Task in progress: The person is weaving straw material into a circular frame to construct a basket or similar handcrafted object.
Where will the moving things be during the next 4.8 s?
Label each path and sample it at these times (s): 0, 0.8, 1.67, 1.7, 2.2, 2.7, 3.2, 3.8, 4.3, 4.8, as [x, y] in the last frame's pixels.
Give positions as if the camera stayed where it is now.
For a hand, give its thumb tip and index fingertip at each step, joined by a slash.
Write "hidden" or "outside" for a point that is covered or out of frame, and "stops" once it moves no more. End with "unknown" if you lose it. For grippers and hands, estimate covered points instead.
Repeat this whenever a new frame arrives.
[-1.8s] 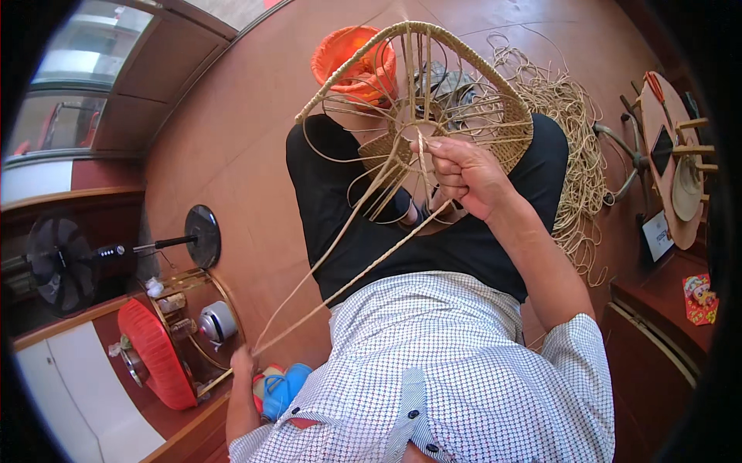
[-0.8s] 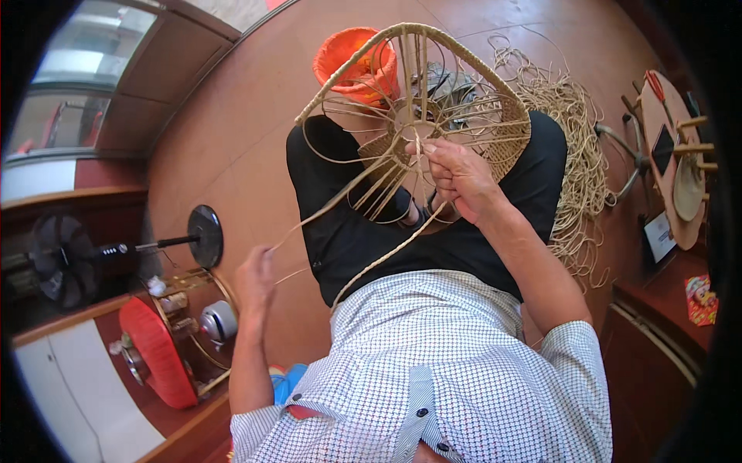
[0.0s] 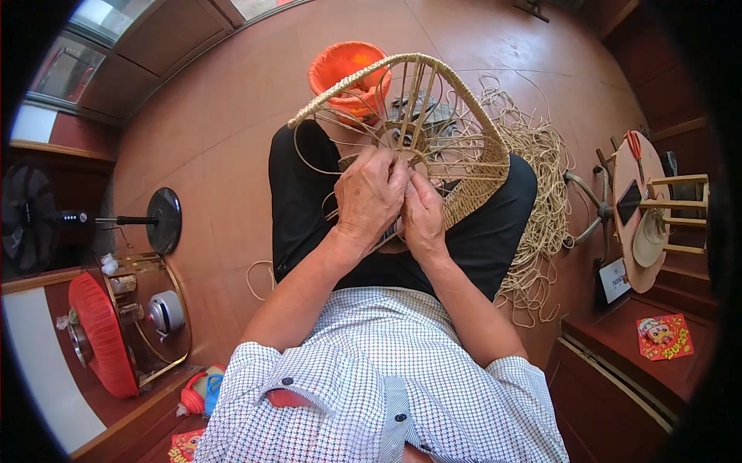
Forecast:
long straw weaving strand: [400, 171] [393, 158] [390, 117] [389, 117] [347, 111] [345, 129] [346, 130] [347, 131] [346, 117] [348, 124]
left hand: [402, 161]/[392, 165] [391, 165]/[386, 169] [397, 98]/[377, 90] [399, 97]/[380, 88] [373, 140]/[365, 115] [405, 155]/[395, 127] [416, 149]/[404, 126] [408, 149]/[397, 134] [392, 160]/[385, 153] [398, 175]/[394, 175]
right hand: [402, 177]/[389, 177] [410, 156]/[410, 135] [407, 146]/[403, 139] [408, 146]/[402, 138] [409, 148]/[401, 137] [414, 153]/[399, 138] [420, 150]/[403, 139] [421, 149]/[404, 139] [414, 150]/[404, 138] [410, 149]/[405, 138]

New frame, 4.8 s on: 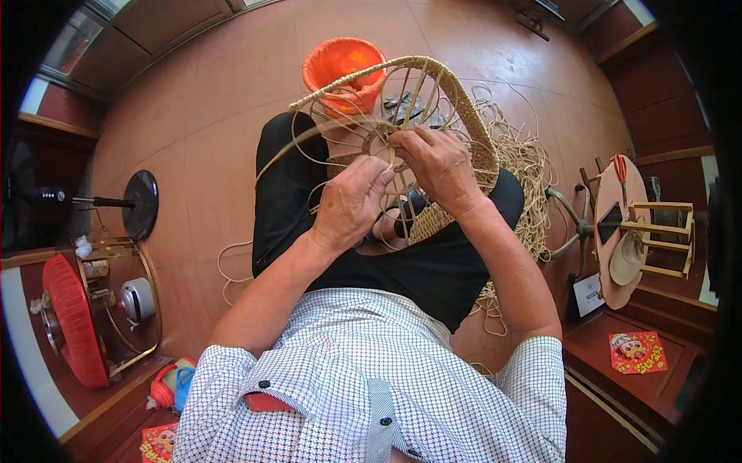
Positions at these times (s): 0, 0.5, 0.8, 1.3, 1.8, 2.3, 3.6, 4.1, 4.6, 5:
long straw weaving strand: [342, 120] [372, 170] [318, 189] [242, 214] [286, 238] [309, 210] [387, 129] [398, 125] [385, 122] [350, 109]
left hand: [388, 177]/[383, 176] [361, 187]/[355, 201] [276, 218]/[272, 234] [119, 331]/[113, 329] [201, 272]/[202, 263] [259, 236]/[257, 230] [384, 116]/[377, 109] [407, 106]/[403, 98] [380, 112]/[382, 104] [372, 139]/[370, 110]
right hand: [401, 152]/[398, 140] [396, 154]/[397, 143] [392, 150]/[396, 143] [386, 147]/[391, 141] [389, 148]/[393, 142] stops

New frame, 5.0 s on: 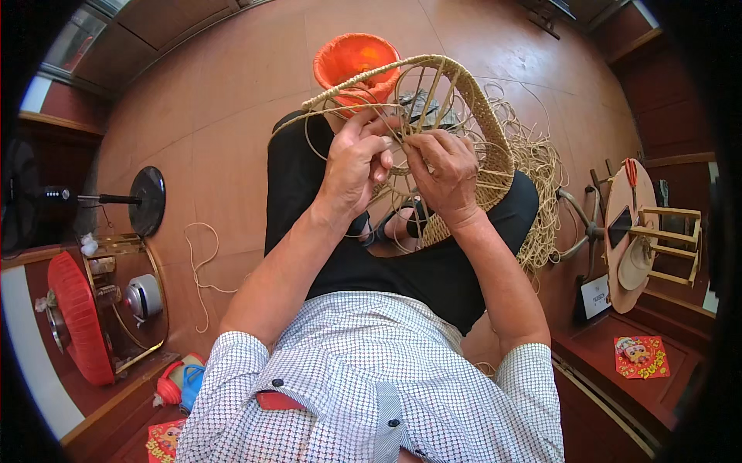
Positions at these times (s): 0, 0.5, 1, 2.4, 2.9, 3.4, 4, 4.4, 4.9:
long straw weaving strand: [365, 108] [359, 117] [367, 123] [363, 110] [378, 154] [280, 200] [260, 274] [314, 193] [286, 206]
left hand: [388, 139]/[385, 108] [410, 152]/[407, 129] [404, 164]/[393, 152] [392, 169]/[378, 166] [357, 162]/[358, 178] [173, 277]/[163, 280] [125, 357]/[120, 355] [335, 236]/[333, 202] [178, 245]/[176, 231]

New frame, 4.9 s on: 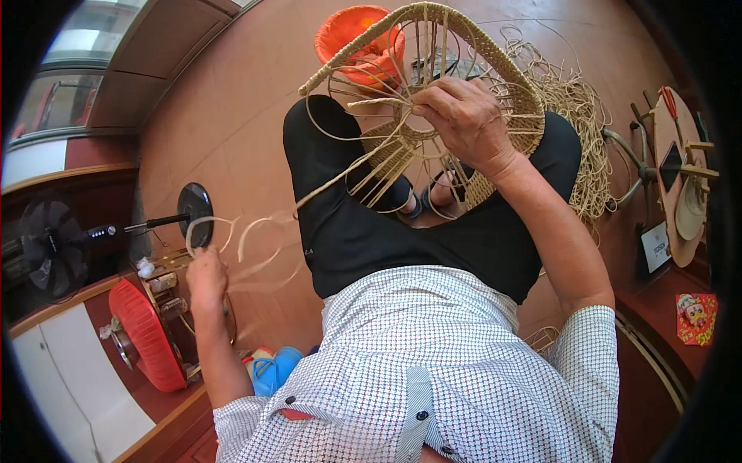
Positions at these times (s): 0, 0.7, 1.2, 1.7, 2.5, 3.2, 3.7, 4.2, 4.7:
long straw weaving strand: [313, 194] [312, 190] [309, 193] [378, 82] [410, 117] [408, 113] [411, 111] [402, 100] [384, 95]
left hand: [222, 251]/[218, 238] [397, 81]/[388, 81] [384, 89]/[374, 65] [387, 90]/[394, 76] [406, 125]/[419, 121] [409, 130]/[403, 121] [413, 129]/[402, 130] [404, 105]/[394, 114] [372, 101]/[370, 94]

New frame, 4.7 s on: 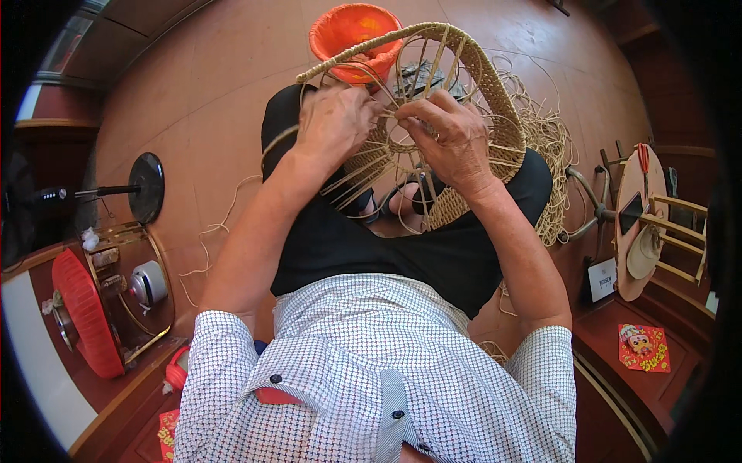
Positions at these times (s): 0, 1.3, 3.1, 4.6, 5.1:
partly woven wire basket frame: [413, 120] [416, 115] [445, 106] [416, 125] [415, 120]
long straw weaving strand: [380, 98] [300, 136] [375, 113] [348, 166] [362, 80]
left hand: [366, 101]/[365, 94] [400, 129]/[394, 128] [331, 129]/[333, 153] [289, 188]/[291, 180] [267, 137]/[275, 127]
right hand: [408, 122]/[408, 116] [409, 120]/[413, 115] [428, 89]/[447, 79] [429, 101]/[442, 106] [424, 101]/[436, 103]

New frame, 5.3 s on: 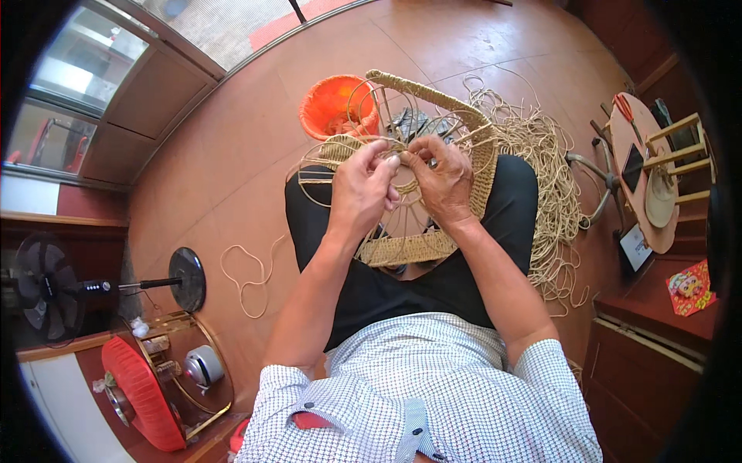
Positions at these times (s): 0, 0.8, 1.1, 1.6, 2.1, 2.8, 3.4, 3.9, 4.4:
long straw weaving strand: [359, 139] [357, 119] [388, 140] [400, 161] [404, 159] [404, 163] [326, 222] [277, 255] [319, 240]
left hand: [393, 161]/[388, 148] [396, 143]/[390, 140] [389, 134]/[384, 129] [414, 189]/[399, 166] [415, 165]/[423, 168] [399, 164]/[413, 173] [270, 294]/[257, 301] [157, 387]/[156, 392] [232, 291]/[224, 269]
right hand: [404, 156]/[414, 153] [410, 162]/[409, 151] [411, 161]/[408, 152] [421, 158]/[411, 149] [421, 158]/[414, 152] [415, 158]/[412, 148] [407, 158]/[410, 154] [400, 158]/[403, 153] [405, 164]/[410, 155]

